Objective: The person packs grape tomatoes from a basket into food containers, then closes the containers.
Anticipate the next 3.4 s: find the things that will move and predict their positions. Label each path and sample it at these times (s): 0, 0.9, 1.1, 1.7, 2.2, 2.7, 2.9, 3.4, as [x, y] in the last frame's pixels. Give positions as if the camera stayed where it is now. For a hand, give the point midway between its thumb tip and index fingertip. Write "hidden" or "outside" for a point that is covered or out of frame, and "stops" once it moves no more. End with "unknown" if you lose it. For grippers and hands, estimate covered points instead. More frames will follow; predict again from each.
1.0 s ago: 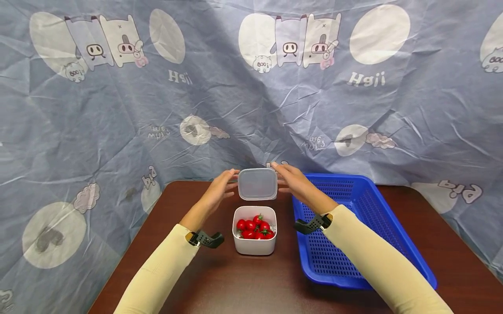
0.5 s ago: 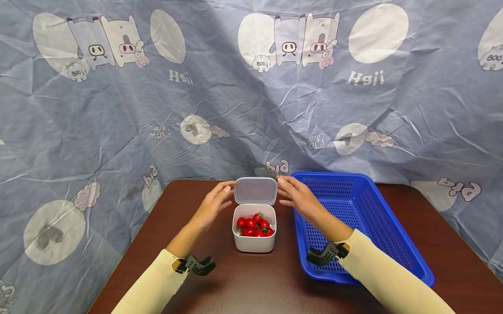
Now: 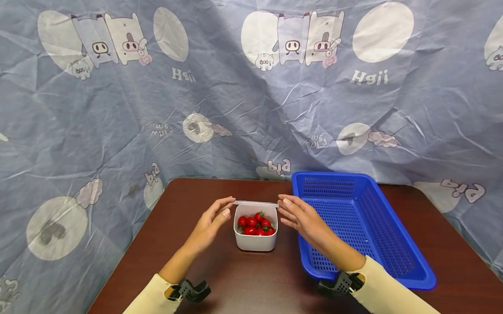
translucent plastic container lid: [255, 203] [256, 217] stops
left hand: [237, 205] [234, 219] [234, 219] [255, 217] [263, 217] stops
right hand: [286, 199] [282, 218] [282, 218] [271, 211] [262, 215] stops

